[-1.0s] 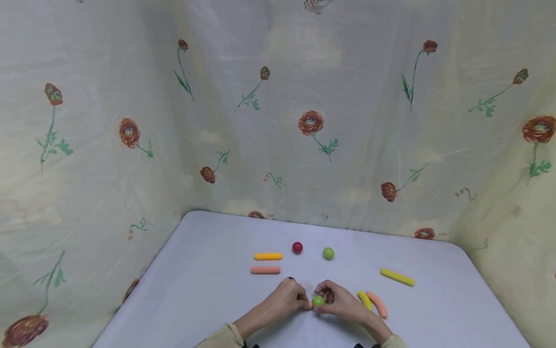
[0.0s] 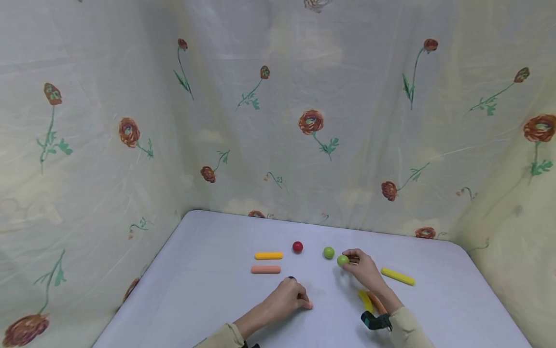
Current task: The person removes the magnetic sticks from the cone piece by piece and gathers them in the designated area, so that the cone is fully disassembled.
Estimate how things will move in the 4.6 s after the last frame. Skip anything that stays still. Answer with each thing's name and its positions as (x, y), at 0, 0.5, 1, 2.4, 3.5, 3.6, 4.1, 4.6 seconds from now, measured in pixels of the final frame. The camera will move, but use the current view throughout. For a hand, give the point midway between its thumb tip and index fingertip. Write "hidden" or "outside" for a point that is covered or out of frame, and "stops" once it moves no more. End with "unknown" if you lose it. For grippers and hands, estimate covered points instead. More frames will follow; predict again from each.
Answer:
curved pink magnetic stick: (308, 305) (307, 305) (299, 300) (318, 296) (330, 301) (335, 302) (352, 307) (354, 308)
dark blue ball: (292, 278) (292, 278) (292, 279) (308, 310) (308, 310) (308, 310) (308, 310) (310, 274)
left hand: (315, 296) (315, 296) (306, 275) (313, 299) (312, 299) (312, 299) (313, 299) (315, 266)
right hand: (344, 254) (347, 251) (342, 249) (321, 283) (333, 286) (338, 288) (353, 291) (355, 293)

